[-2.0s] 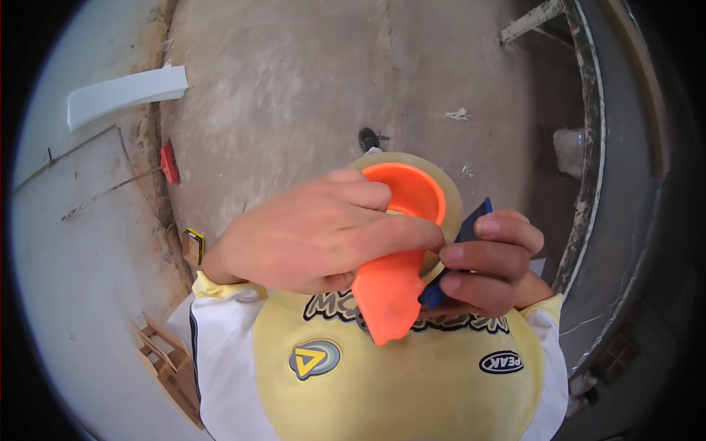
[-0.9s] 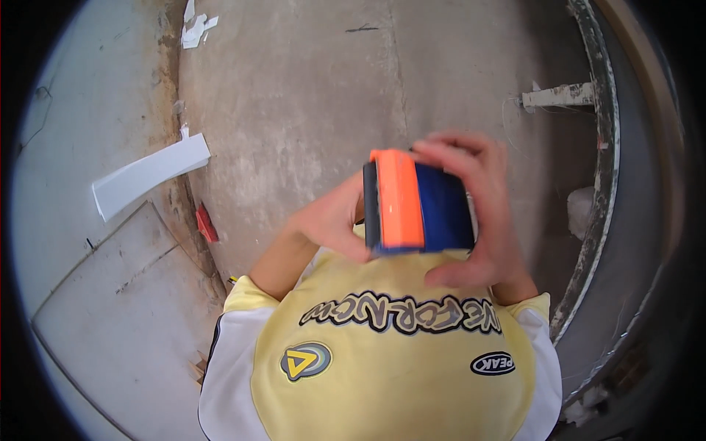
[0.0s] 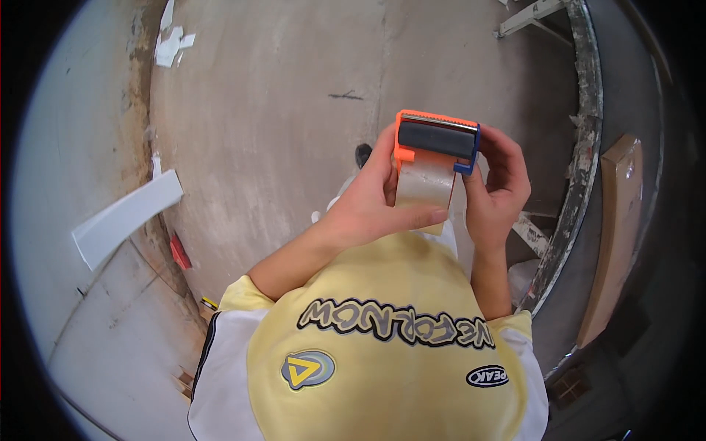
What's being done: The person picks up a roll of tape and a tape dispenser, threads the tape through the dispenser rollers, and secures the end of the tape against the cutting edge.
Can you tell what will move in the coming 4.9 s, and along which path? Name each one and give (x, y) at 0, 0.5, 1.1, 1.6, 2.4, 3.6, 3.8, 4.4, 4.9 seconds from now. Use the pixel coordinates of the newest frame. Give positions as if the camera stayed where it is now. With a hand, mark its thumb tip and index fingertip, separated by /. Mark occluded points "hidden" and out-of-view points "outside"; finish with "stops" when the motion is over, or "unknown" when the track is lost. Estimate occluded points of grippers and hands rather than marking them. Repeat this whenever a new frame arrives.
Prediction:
orange and blue tape dispenser: (437, 152) outside outside hidden hidden hidden hidden hidden hidden
roll of clear packing tape: (425, 190) (492, 1) outside hidden hidden hidden hidden hidden hidden
left hand: (445, 215)/(423, 119) (511, 4)/outside outside unknown
right hand: (460, 160)/(479, 128) outside outside unknown

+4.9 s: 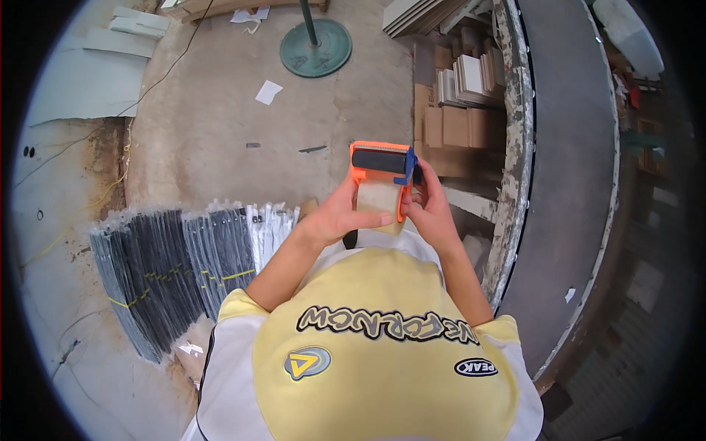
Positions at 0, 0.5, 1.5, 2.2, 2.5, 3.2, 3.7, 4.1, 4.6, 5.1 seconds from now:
orange and blue tape dispenser: (382, 172) (482, 100) (521, 36) (556, 38) (564, 29) (534, 21) (527, 25) (514, 29) (513, 36) (497, 35)
roll of clear packing tape: (379, 205) (473, 133) (526, 69) (552, 65) (557, 56) (539, 42) (532, 52) (522, 54) (517, 61) (504, 64)
left hand: (391, 220)/(396, 169) (505, 148)/(483, 89) (558, 92)/(535, 48) (559, 88)/(521, 4) (554, 81)/outside (536, 70)/outside (524, 73)/outside (515, 97)/(504, 30) (511, 90)/(498, 14) (495, 82)/(483, 14)
right hand: (402, 199)/(406, 158) (467, 149)/(479, 103) (529, 102)/(544, 74) (570, 95)/(592, 75) (555, 74)/(571, 61) (538, 75)/(544, 70) (537, 70)/(543, 59) (532, 64)/(535, 55) (524, 71)/(525, 62) (513, 80)/(516, 75)

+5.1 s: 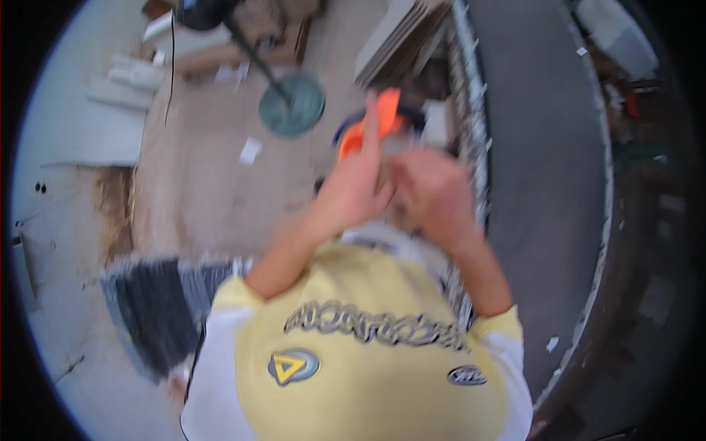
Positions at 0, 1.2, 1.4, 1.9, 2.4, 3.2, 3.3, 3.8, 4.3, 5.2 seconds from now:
orange and blue tape dispenser: (383, 121) (372, 141) (367, 145) (376, 146) (363, 147) (357, 150) (358, 150) (356, 151) (355, 149) (349, 149)
roll of clear packing tape: (388, 157) (365, 168) (361, 172) (367, 176) (360, 176) (355, 182) (356, 185) (352, 192) (350, 190) (343, 189)
left hand: (387, 176)/(360, 102) (369, 185)/(352, 120) (364, 190)/(347, 124) (373, 196)/(358, 130) (360, 193)/(345, 128) (364, 198)/(340, 134) (364, 203)/(342, 134) (373, 212)/(338, 118) (357, 218)/(340, 127) (349, 214)/(333, 131)
right hand: (399, 175)/(399, 168) (370, 179)/(375, 175) (368, 185)/(371, 179) (374, 181)/(377, 174) (364, 186)/(369, 181) (367, 185)/(371, 173) (367, 190)/(373, 171) (370, 193)/(376, 185) (367, 193)/(374, 186) (356, 193)/(356, 186)

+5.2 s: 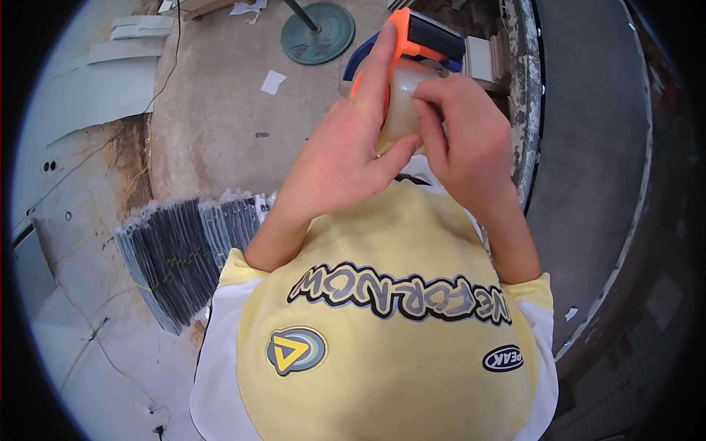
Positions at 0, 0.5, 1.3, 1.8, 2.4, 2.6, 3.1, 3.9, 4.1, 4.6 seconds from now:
orange and blue tape dispenser: (414, 53) (400, 50) (388, 47) (392, 54) (397, 59) (401, 58) (414, 67) (413, 84) stops
roll of clear packing tape: (403, 105) (396, 103) (390, 101) (390, 107) (392, 110) (396, 108) (399, 114) (390, 132) stops
left hand: (407, 138)/(391, 28) (399, 135)/(365, 31) (402, 135)/(353, 26) (398, 144)/(361, 30) (394, 142)/(364, 39) (395, 139)/(372, 38) (390, 150)/(383, 45) (379, 169)/(382, 61) (380, 174)/(380, 55) (380, 177)/(382, 59)
right hand: (419, 111)/(423, 102) (429, 104)/(436, 83) (426, 113)/(433, 95) (430, 115)/(430, 104) (427, 118)/(433, 105) (435, 112)/(438, 102) (436, 126)/(436, 115) (429, 150)/(435, 137) (436, 157)/(435, 146) (433, 159)/(431, 145)

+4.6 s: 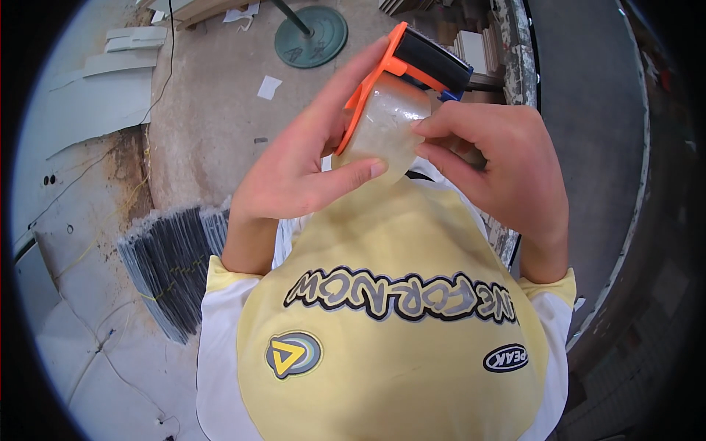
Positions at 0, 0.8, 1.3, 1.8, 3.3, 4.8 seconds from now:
orange and blue tape dispenser: (410, 74) (404, 55) outside outside outside outside
roll of clear packing tape: (388, 127) (394, 80) (393, 5) outside outside outside
left hand: (380, 168)/(375, 51) (392, 92)/(397, 40) (395, 5)/outside outside outside outside
right hand: (433, 147)/(430, 133) (421, 88)/(420, 82) (424, 14)/(422, 7) outside outside outside

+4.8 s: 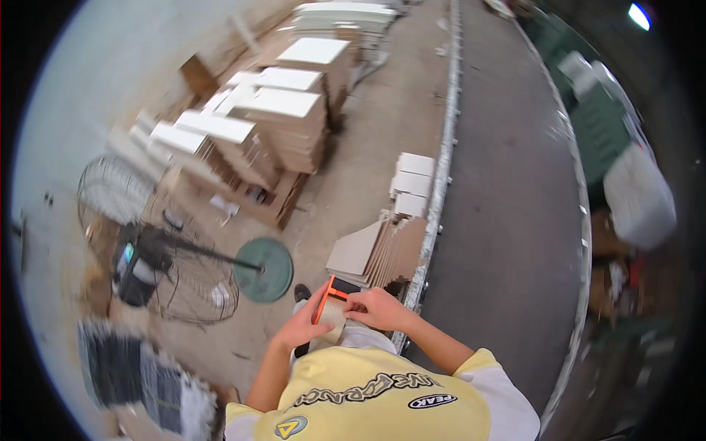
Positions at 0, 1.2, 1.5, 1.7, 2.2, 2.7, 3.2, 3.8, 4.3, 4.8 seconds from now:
orange and blue tape dispenser: (335, 298) (347, 293) (350, 300) (356, 299) (345, 299) (330, 288) (331, 288) (327, 285) (332, 287) (333, 290)
roll of clear packing tape: (332, 320) (330, 313) (334, 317) (339, 318) (326, 318) (319, 313) (322, 315) (320, 314) (324, 315) (325, 319)
left hand: (331, 329)/(330, 285) (330, 320)/(345, 279) (335, 321)/(351, 280) (340, 322)/(358, 285) (328, 324)/(351, 285) (318, 322)/(328, 272) (322, 324)/(330, 273) (321, 321)/(326, 271) (321, 326)/(330, 275) (322, 331)/(331, 280)
right hand: (347, 316)/(350, 310) (356, 319)/(353, 312) (360, 326)/(356, 321) (365, 325)/(361, 320) (358, 326)/(348, 321) (343, 315)/(343, 311) (355, 320)/(347, 312) (349, 307)/(344, 301) (347, 313)/(348, 304) (351, 317)/(349, 310)

